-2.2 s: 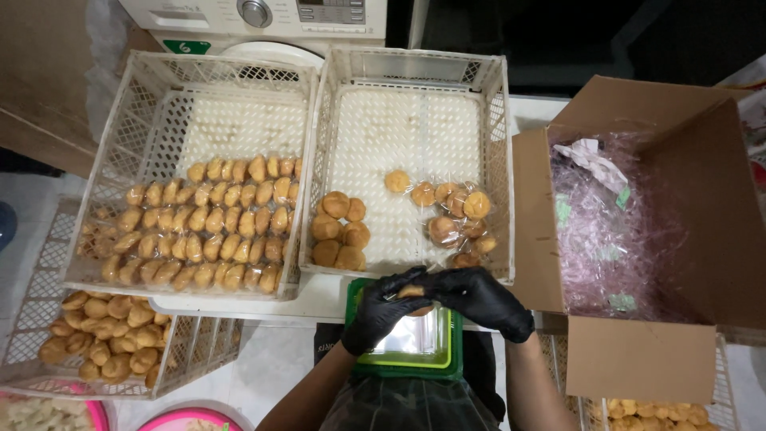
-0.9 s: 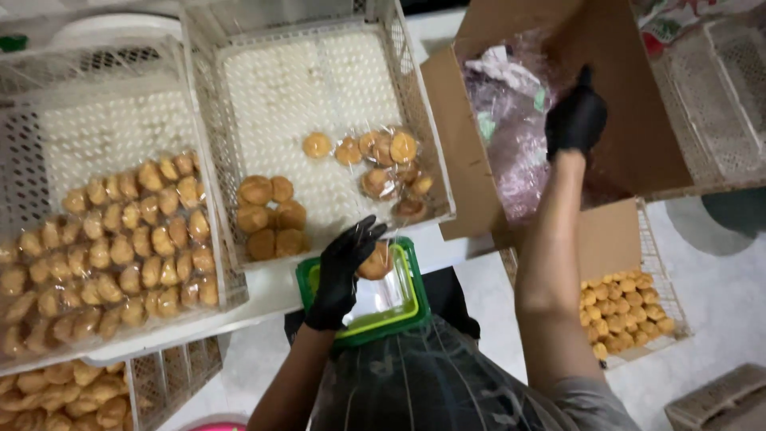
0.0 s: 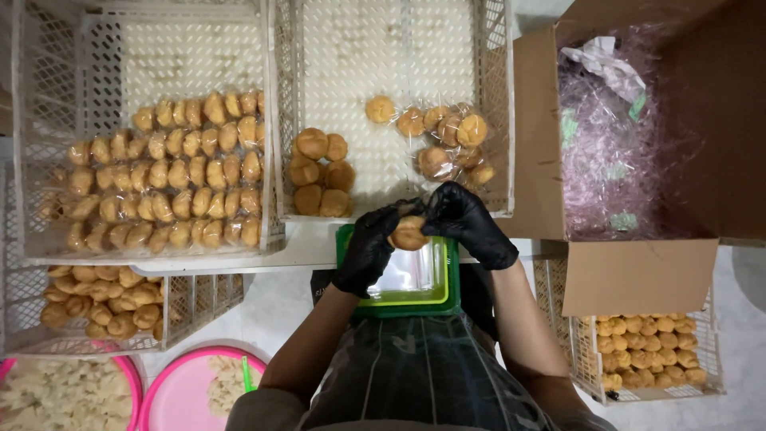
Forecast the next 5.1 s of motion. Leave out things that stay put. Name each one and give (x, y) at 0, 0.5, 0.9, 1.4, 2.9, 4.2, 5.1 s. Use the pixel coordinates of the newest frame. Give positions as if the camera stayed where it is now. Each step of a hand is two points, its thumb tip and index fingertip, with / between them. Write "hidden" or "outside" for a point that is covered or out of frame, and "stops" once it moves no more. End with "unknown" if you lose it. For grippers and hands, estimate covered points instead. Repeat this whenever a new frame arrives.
round golden pastry: (409, 232) (421, 248) (462, 65) (465, 81) stops
round golden pastry: hidden hidden hidden hidden (332, 167) (427, 233) (419, 248)
left hand: (403, 222)/(404, 206) (407, 251)/(395, 218) (394, 256)/(390, 235) (382, 262)/(386, 257) (388, 231)/(400, 222) (396, 228)/(401, 218) (430, 261)/(419, 231)
right hand: (430, 220)/(433, 200) (449, 211)/(449, 202) (340, 140)/(338, 130) (294, 146)/(293, 125) (332, 184)/(329, 151) (425, 247)/(433, 222) (434, 256)/(421, 241)

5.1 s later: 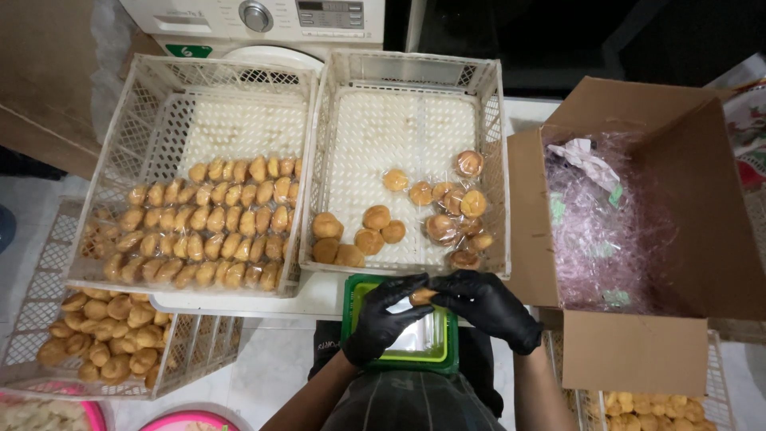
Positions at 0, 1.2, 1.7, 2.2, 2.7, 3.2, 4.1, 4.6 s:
round golden pastry: (423, 296) (427, 319) (435, 310) (418, 294) (407, 285) (410, 286) (428, 165) (428, 165)
left hand: (432, 310)/(424, 280) (442, 304)/(437, 281) (425, 283)/(429, 271) (413, 281)/(415, 253) (387, 266)/(402, 246) (392, 264)/(397, 252) (397, 313)/(410, 308) (403, 313)/(414, 308)
right hand: (436, 303)/(425, 288) (452, 272)/(455, 263) (435, 283)/(446, 274) (630, 189)/(624, 186) (493, 245)/(469, 236) (422, 276)/(419, 253) (383, 237)/(391, 226) (385, 237)/(388, 215)

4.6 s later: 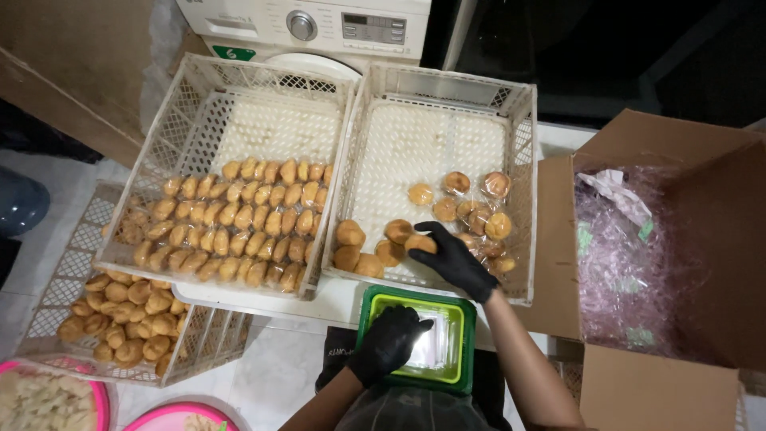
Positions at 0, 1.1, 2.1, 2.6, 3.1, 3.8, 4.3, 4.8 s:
round golden pastry: (420, 244) (429, 306) (428, 296) (419, 307) (442, 333) (452, 328) (448, 324) (440, 323)
left hand: (421, 331)/(432, 328) (409, 304)/(405, 276) (432, 309)/(424, 288) (433, 302)/(432, 286) (443, 321)/(443, 293) (460, 315)/(454, 280) (452, 312)/(450, 280) (436, 311)/(432, 272)
right hand: (411, 254)/(414, 232) (423, 317)/(421, 292) (442, 302)/(441, 286) (439, 297)/(434, 287) (460, 292)/(462, 282) (452, 302)/(462, 284) (479, 278)/(483, 270) (684, 209)/(686, 196)

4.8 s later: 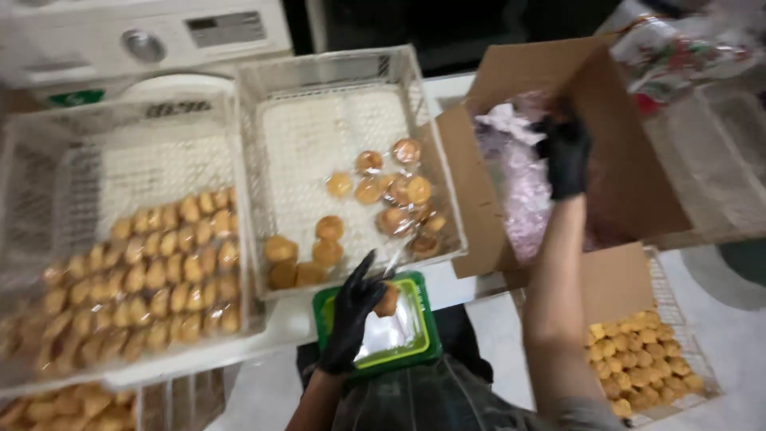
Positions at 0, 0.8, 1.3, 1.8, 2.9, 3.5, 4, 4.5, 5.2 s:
round golden pastry: (384, 299) (379, 287) (384, 176) (360, 130) stops
round golden pastry: (329, 227) (329, 227) (329, 227) (322, 227) (378, 276) (370, 286) (370, 306) (389, 314) (399, 314)
left hand: (382, 288)/(367, 253) (362, 287)/(367, 270) (386, 311)/(377, 300) (371, 318)/(379, 303) (378, 292)/(366, 264) (382, 297)/(368, 272) (379, 291)/(370, 269) (390, 293)/(384, 266) (407, 300)/(393, 267)
right hand: (563, 118)/(561, 106) (396, 273)/(386, 261) (378, 200)/(381, 201) (328, 234)/(309, 223) (381, 285)/(373, 266) (379, 283)/(370, 271) (378, 291)/(362, 289) (423, 236)/(422, 230) (421, 245)/(429, 234)

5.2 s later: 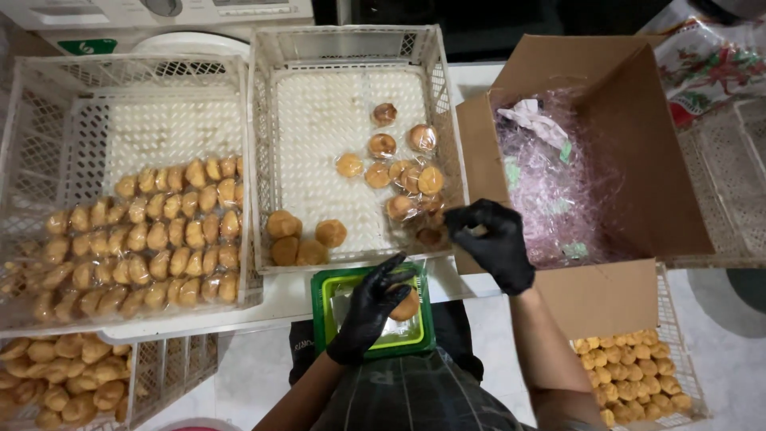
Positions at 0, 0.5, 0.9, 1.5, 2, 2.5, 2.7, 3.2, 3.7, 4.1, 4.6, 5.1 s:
round golden pastry: (403, 304) (405, 292) (389, 284) (376, 277) (366, 282) (374, 277) (384, 294) (428, 147) stops
round golden pastry: (330, 233) (330, 233) (330, 233) (330, 233) (330, 233) (330, 233) (330, 233) (330, 233) (331, 233) (342, 223) (391, 249) (379, 253)
left hand: (413, 291)/(402, 256) (407, 279)/(399, 250) (380, 267)/(376, 235) (360, 259)/(371, 242) (353, 256)/(361, 235) (350, 262)/(356, 246) (357, 278)/(363, 258) (387, 297)/(385, 274) (371, 298)/(383, 287) (367, 299)/(380, 284) (353, 283)/(354, 269) (363, 274)/(365, 267)
right hand: (434, 238)/(444, 228) (408, 248)/(417, 245) (593, 117)/(592, 134) (431, 240)/(430, 233) (557, 162)/(552, 180) (392, 270)/(393, 244) (391, 278)/(383, 272) (388, 210)/(387, 202) (336, 238)/(328, 225) (343, 238)/(337, 203) (397, 256)/(391, 224) (382, 250)/(392, 239)

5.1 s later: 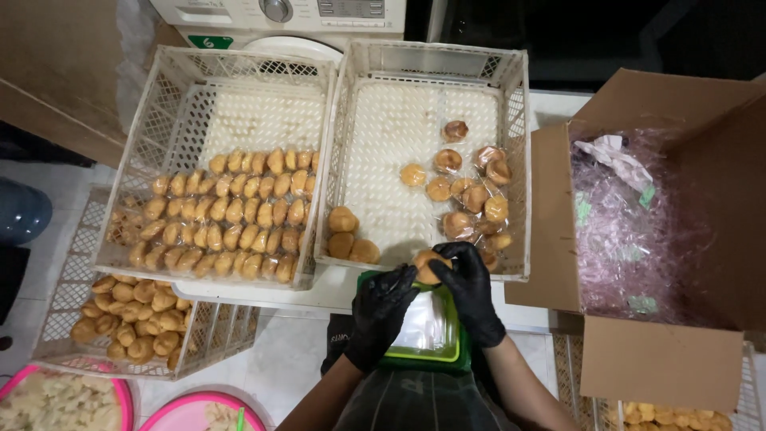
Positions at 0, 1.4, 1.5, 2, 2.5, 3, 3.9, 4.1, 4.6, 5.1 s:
round golden pastry: (430, 267) (416, 313) (419, 300) (431, 305) (424, 291) (432, 293) (464, 147) stops
round golden pastry: (364, 251) (364, 251) (364, 251) (364, 251) (364, 251) (364, 251) (359, 248) (362, 249) (424, 264) (431, 277)
small clear plastic bag: hidden hidden hidden hidden hidden hidden hidden hidden (394, 302) (407, 273)
left hand: (411, 285)/(414, 278) (432, 309)/(423, 282) (429, 291)/(422, 272) (434, 291)/(433, 259) (402, 280)/(416, 248) (421, 274)/(422, 271) (414, 313)/(429, 295) (424, 321)/(428, 305) (410, 298)/(407, 288) (410, 281)/(405, 265)
right hand: (434, 265)/(445, 256) (438, 310)/(435, 312) (437, 292)/(431, 280) (604, 218)/(568, 224) (589, 214)/(577, 222) (448, 288)/(445, 262) (354, 260)/(357, 239) (361, 263)/(364, 238) (426, 278)/(415, 242) (429, 291)/(432, 256)

